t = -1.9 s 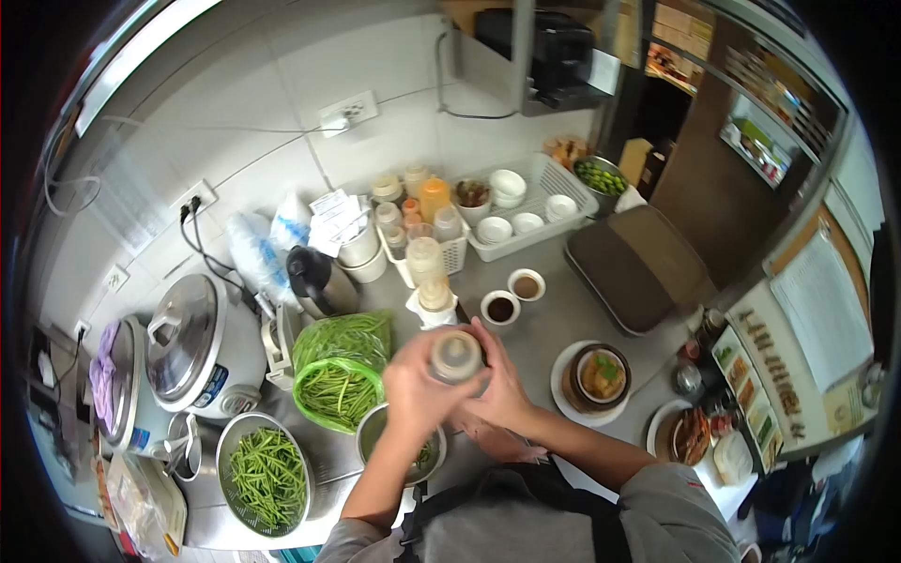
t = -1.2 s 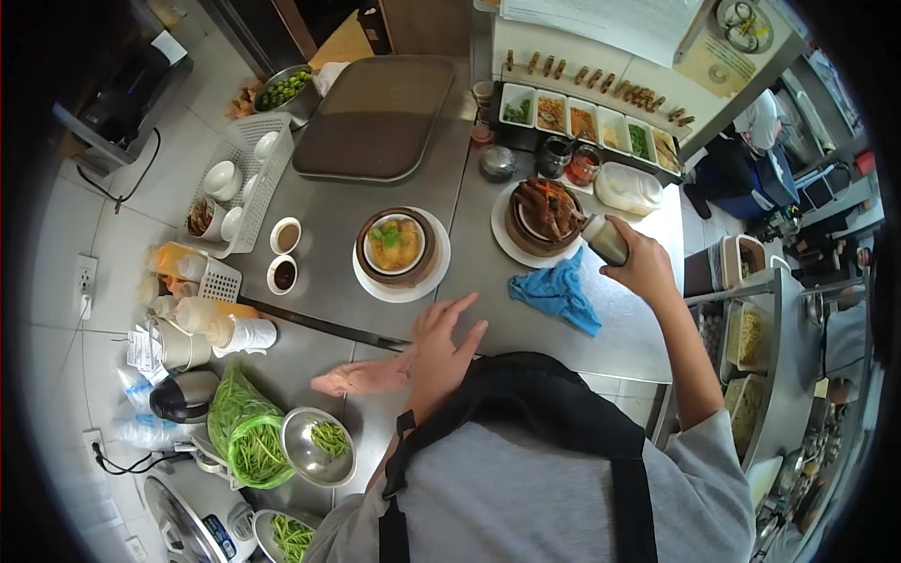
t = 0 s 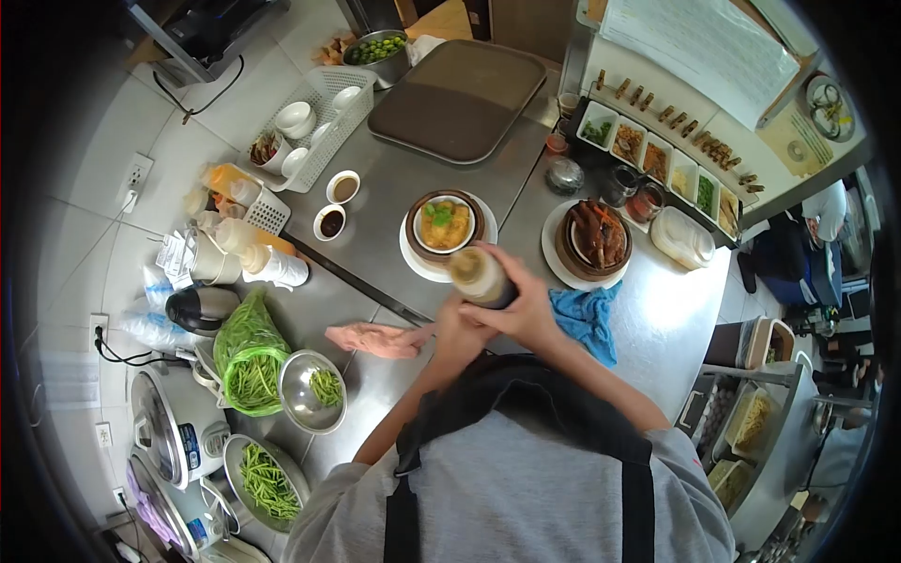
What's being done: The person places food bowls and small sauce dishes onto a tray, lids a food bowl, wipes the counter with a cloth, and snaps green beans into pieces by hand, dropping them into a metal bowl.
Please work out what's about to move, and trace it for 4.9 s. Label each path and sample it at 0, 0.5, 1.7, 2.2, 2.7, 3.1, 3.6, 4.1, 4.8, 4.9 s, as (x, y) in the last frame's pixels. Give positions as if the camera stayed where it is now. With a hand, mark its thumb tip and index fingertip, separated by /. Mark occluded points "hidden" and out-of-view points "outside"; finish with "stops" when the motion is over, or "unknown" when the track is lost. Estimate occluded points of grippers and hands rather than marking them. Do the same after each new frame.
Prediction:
squeeze bottle of dark sauce: (481, 277) (289, 287) (279, 284) stops
bamboo steamer of yellow rolls on a white plate: (446, 232) (446, 232) (447, 230) (449, 225) (436, 214) (436, 197) (451, 207) (466, 184) (469, 68) (470, 63)
wooden clothespin: hidden hidden hidden hidden (689, 124) (516, 170) (511, 177) (526, 167) (503, 50) (501, 49)
left hand: (510, 317)/(492, 280) (318, 293)/(299, 298) (411, 255)/(406, 258) (410, 247)/(412, 238) (392, 240)/(394, 229) (385, 225)/(388, 213) (398, 231)/(403, 219) (412, 202)/(416, 192) (443, 83)/(444, 80) (444, 77)/(444, 74)
right hand: (469, 312)/(482, 246) (584, 329)/(603, 316) (654, 252)/(651, 258) (692, 119)/(693, 115) (689, 107)/(690, 110) (534, 145)/(532, 153) (504, 167)/(505, 163) (519, 135)/(524, 135) (644, 272)/(634, 274) (632, 265)/(623, 271)

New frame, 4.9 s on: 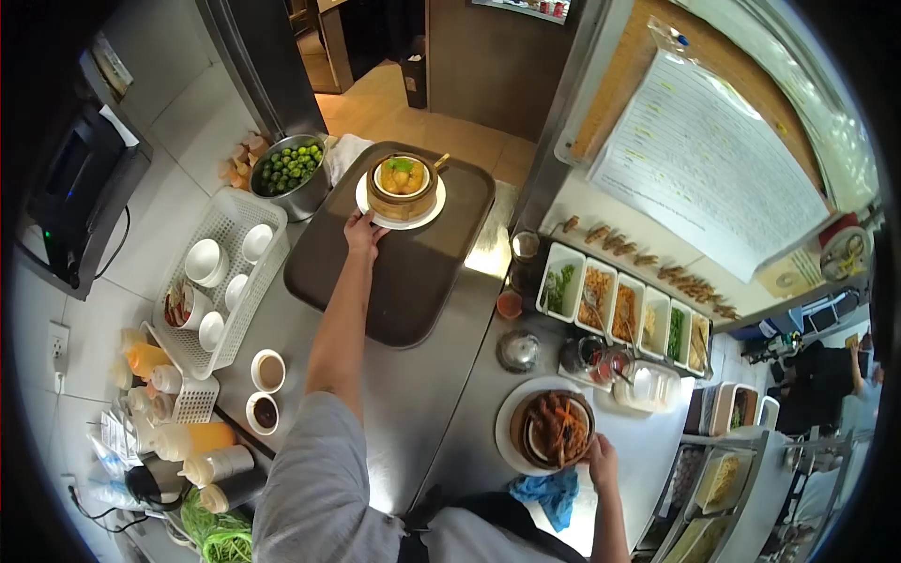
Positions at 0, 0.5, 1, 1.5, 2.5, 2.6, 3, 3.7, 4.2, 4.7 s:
bamboo steamer of chicken feet on a white plate: (549, 426) (543, 420) (461, 378) (394, 264) (391, 275) stops
white paper order ticket: hidden hidden hidden hidden hidden hidden hidden (170, 249) (78, 419) (113, 420)
left hand: (371, 210)/(370, 204) (360, 255)/(363, 243) (359, 435)/(359, 420) (350, 450)/(353, 436) (376, 152)/(372, 156) (361, 149)/(358, 155) (314, 250)/(322, 251) (152, 263)/(146, 236) (78, 420)/(69, 414) (102, 416)/(101, 419)
right hand: (593, 436)/(583, 438) (586, 421)/(576, 416) (518, 379)/(507, 367) (438, 270)/(441, 264) (539, 364)/(531, 355) (534, 366)/(528, 354) (504, 377)/(529, 337) (402, 553)/(380, 549) outside outside

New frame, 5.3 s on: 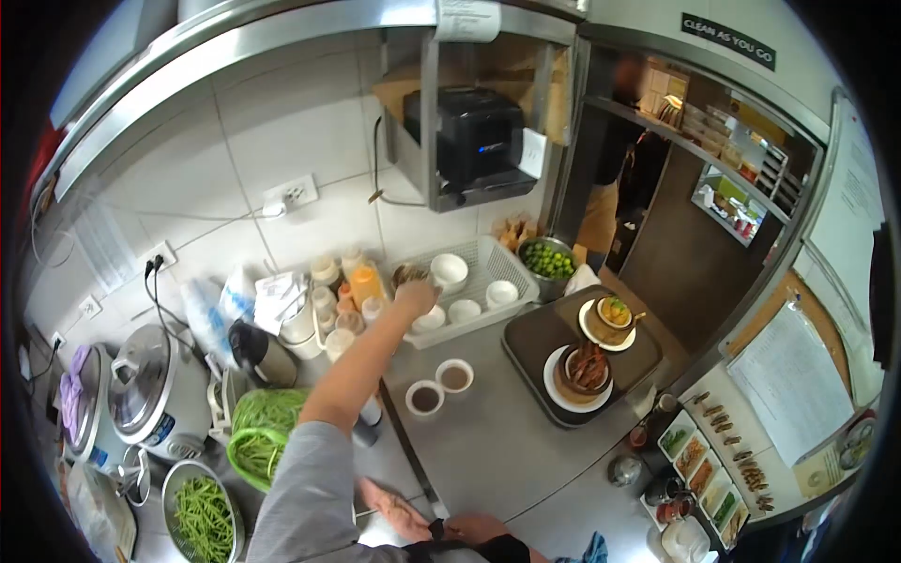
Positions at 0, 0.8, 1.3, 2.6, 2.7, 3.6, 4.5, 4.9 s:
small white sauce dish: (429, 318) (463, 431) (435, 435) stops
squeeze bottle of light brown sauce: (352, 266) (352, 266) (352, 266) (340, 240) (350, 300) (465, 459) (481, 442) (493, 450)
left hand: (442, 291)/(426, 296) (469, 447)/(458, 441) (407, 303)/(387, 307) (344, 236)/(324, 196) (349, 293)/(336, 234) (421, 542)/(426, 531) (414, 536)/(417, 524) (436, 546)/(441, 530)
right hand: (439, 535)/(443, 534) (453, 542)/(451, 539) (423, 544)/(425, 542) (466, 416)/(482, 386) (435, 401)/(480, 352) (457, 477)/(477, 423) (496, 449)/(484, 432) (502, 450)/(492, 441)

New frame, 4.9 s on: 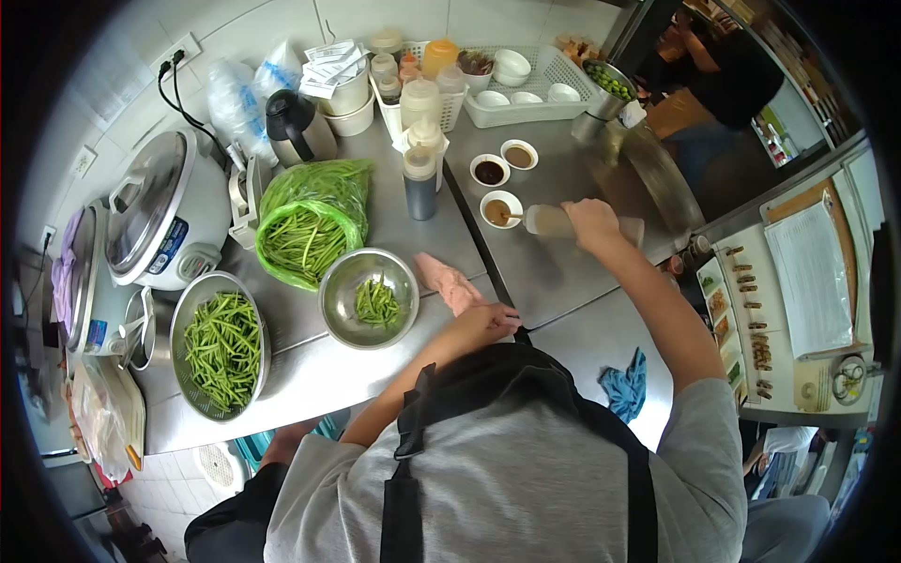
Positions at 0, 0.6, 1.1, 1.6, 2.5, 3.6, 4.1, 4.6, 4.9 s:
wooden clothespin: (640, 272) (640, 272) (640, 272) (640, 272) hidden (695, 358) (733, 331) (757, 312) hidden
squeeze bottle of light brown sauce: (574, 224) (543, 212) outside (418, 22) hidden hidden hidden hidden hidden
left hand: (511, 332)/(513, 313) (563, 249)/(543, 222) outside (449, 31)/(423, 24) (613, 32)/(614, 7) (655, 389)/(656, 365) (649, 424)/(653, 399) (602, 421)/(604, 400) (600, 428)/(602, 409)
right hand: (583, 226)/(572, 216) (548, 243)/(571, 199) (626, 271)/(642, 250) (641, 288)/(646, 286) (629, 275)/(632, 269) (717, 355)/(716, 346) (753, 344)/(753, 342) (763, 314)/(767, 314) (739, 334)/(746, 332)

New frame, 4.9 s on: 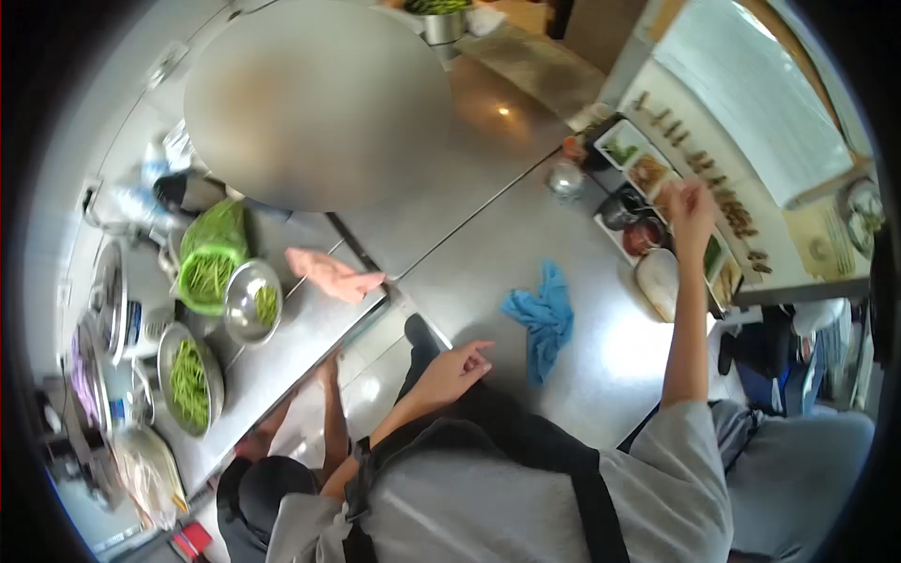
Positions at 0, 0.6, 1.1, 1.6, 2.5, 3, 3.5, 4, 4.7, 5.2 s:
blue cloth: (542, 320) (523, 362) (553, 290) stops
green bean: hidden hidden hidden hidden (238, 380) (303, 392) (382, 427) (392, 462) (396, 476) (387, 464)
left hand: (490, 366)/(493, 344) (483, 371)/(483, 360) (239, 332)/(237, 323) (211, 284)/(204, 281) (239, 390)/(230, 381) (306, 396)/(304, 390) (390, 432)/(390, 425) (392, 471)/(392, 452) (392, 471)/(393, 459) (374, 460)/(375, 441)
right hand: (667, 195)/(679, 189) (506, 370)/(516, 359) (461, 320)/(453, 287) (264, 361)/(254, 346) (243, 374)/(247, 369) (302, 385)/(307, 393) (402, 447)/(402, 454) (400, 471)/(411, 474) (401, 477)/(408, 485) (417, 474)/(421, 486)

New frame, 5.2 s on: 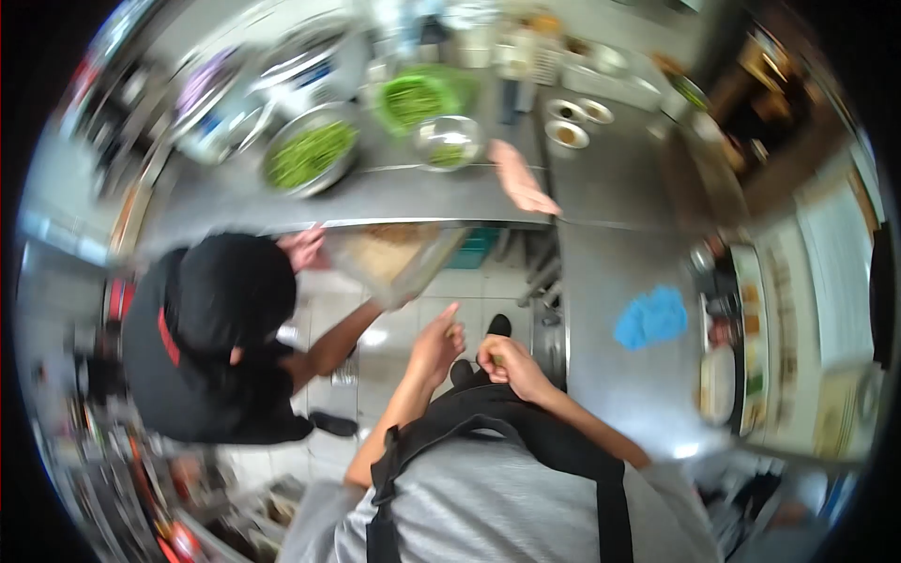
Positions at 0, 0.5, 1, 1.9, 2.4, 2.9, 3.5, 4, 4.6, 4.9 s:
green bean: (450, 332) (336, 129) hidden hidden hidden hidden hidden hidden hidden hidden
green bean: hidden hidden hidden hidden (415, 97) (404, 107) (388, 119) (392, 130) hidden hidden
left hand: (449, 315)/(457, 306) (311, 124)/(333, 124) (468, 344)/(466, 323) (421, 106)/(421, 102) (418, 98)/(418, 94) (396, 107)/(402, 100) (389, 107)/(395, 103) (397, 114)/(401, 110) (417, 113)/(415, 109) (411, 89)/(411, 84)
right hand: (491, 348)/(484, 361) (495, 358)/(480, 356) (540, 282)/(528, 282) (432, 195)/(440, 209) (462, 119)/(459, 125) (404, 110)/(408, 121) (417, 114)/(410, 123) (387, 125)/(389, 131) (450, 109)/(452, 112) (439, 93)/(443, 97)

